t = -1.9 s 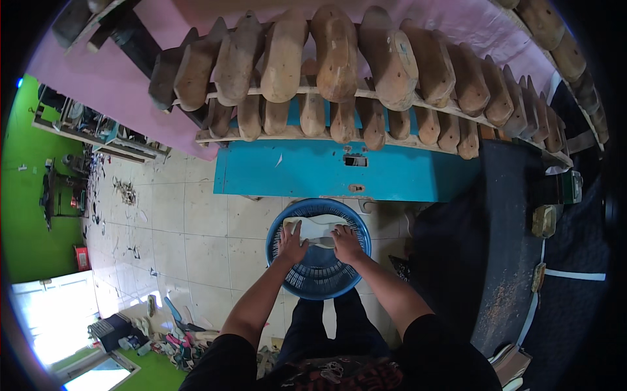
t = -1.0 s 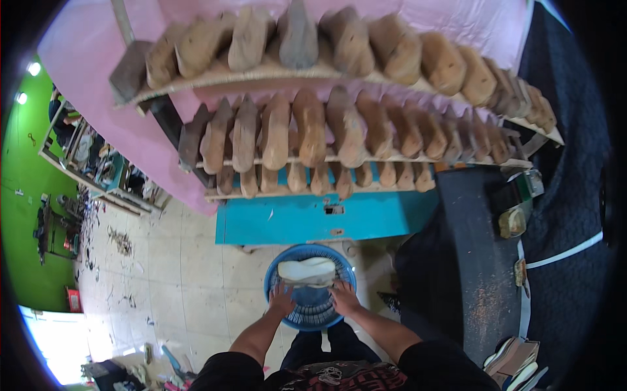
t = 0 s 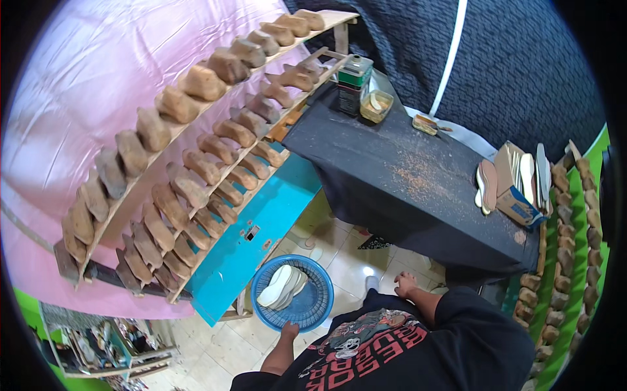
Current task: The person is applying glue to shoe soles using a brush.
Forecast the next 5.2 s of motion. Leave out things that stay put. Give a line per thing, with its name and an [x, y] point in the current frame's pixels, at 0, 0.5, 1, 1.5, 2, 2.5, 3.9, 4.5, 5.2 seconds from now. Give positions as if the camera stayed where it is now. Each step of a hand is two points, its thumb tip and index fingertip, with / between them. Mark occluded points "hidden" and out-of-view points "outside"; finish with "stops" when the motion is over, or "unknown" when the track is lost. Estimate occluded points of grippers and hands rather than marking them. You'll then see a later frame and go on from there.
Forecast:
brown shoe sole: [489, 184] [489, 184] [489, 184] [489, 184] [489, 184] [488, 184] [412, 160] [416, 158] [419, 159]
left hand: [297, 322]/[288, 319] [319, 301]/[317, 304] [393, 197]/[396, 197] [421, 170]/[424, 172] [468, 194]/[469, 190] [475, 195]/[474, 189] [398, 149]/[414, 157] [403, 146]/[420, 154] [407, 148]/[423, 156]
right hand: [395, 290]/[394, 282] [385, 262]/[381, 259] [406, 205]/[401, 203] [452, 191]/[453, 187] [484, 205]/[496, 197] [481, 209]/[494, 200] [440, 132]/[437, 136] [438, 128]/[434, 131] [441, 127]/[439, 131]

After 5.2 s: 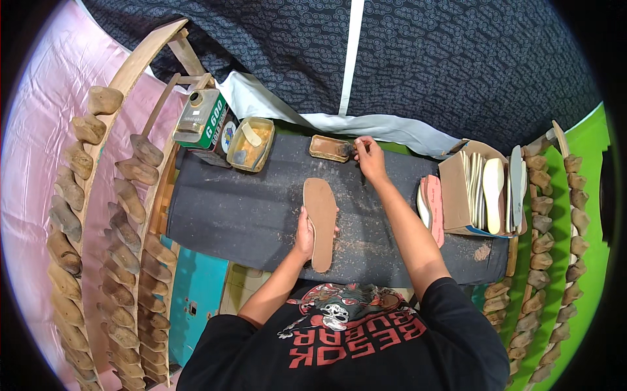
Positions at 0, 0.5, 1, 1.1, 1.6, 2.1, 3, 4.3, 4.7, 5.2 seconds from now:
brown shoe sole: [321, 223] [320, 225] [319, 224] [320, 224] [318, 225] [324, 222] [340, 211] [341, 222] stops
glue brush: [357, 149] [354, 148] [344, 148] [353, 151] [347, 147] [359, 148] [367, 168] [363, 216] [361, 213] [362, 209]
left hand: [304, 206]/[331, 204] [301, 208]/[329, 204] [300, 207]/[329, 203] [300, 208]/[329, 204] [297, 208]/[326, 203] [304, 205]/[333, 199] [321, 197]/[347, 195] [326, 209]/[353, 209] stops
right hand: [356, 140]/[355, 143] [356, 137]/[355, 143] [347, 139]/[346, 145] [353, 138]/[351, 144] [347, 137]/[347, 142] [359, 145]/[362, 144] [371, 164]/[375, 164] [360, 219]/[367, 211] [364, 208]/[369, 203] [370, 199]/[373, 197]

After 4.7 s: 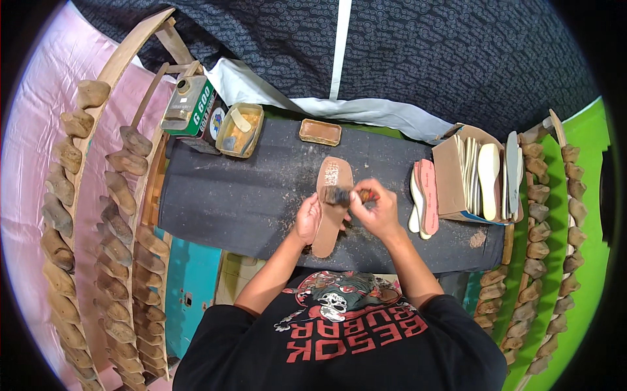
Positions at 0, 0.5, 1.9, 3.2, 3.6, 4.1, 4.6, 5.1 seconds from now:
brown shoe sole: [331, 206] [334, 205] [335, 199] [315, 204] [311, 196] [319, 184] [320, 182] [327, 188]
glue brush: [351, 196] [352, 192] [358, 172] [348, 133] [355, 129] [365, 163] [357, 162] [358, 155]
left hand: [316, 193]/[343, 194] [319, 191]/[346, 192] [320, 185]/[348, 189] [297, 191]/[324, 189] [294, 181]/[321, 181] [298, 166]/[329, 169] [300, 164]/[331, 164] [307, 168]/[337, 170]
right hand: [354, 191]/[360, 187] [360, 182]/[364, 180] [363, 167]/[366, 167] [345, 126]/[349, 130] [361, 127]/[363, 126] [367, 158]/[371, 158] [361, 158]/[366, 158] [368, 155]/[371, 155]

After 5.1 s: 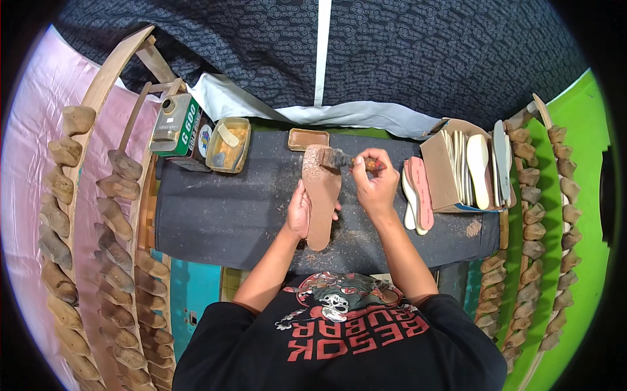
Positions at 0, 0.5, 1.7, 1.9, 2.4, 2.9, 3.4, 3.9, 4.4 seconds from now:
glue brush: [350, 161] [359, 162] [363, 171] [365, 173] [362, 181] [367, 182] [363, 180] [357, 173] [350, 179]
left hand: [300, 179]/[330, 178] [304, 178]/[334, 178] [298, 177]/[331, 178] [296, 175]/[329, 176] [297, 175]/[328, 174] [303, 175]/[332, 175] [303, 177]/[332, 176] [308, 177]/[338, 178] [315, 182]/[343, 182]
right hand: [359, 161]/[362, 161] [366, 161]/[369, 161] [370, 168]/[372, 168] [370, 168]/[373, 168] [363, 176]/[368, 176] [369, 175]/[373, 176] [370, 175]/[374, 175] [365, 170]/[369, 169] [354, 179]/[358, 175]

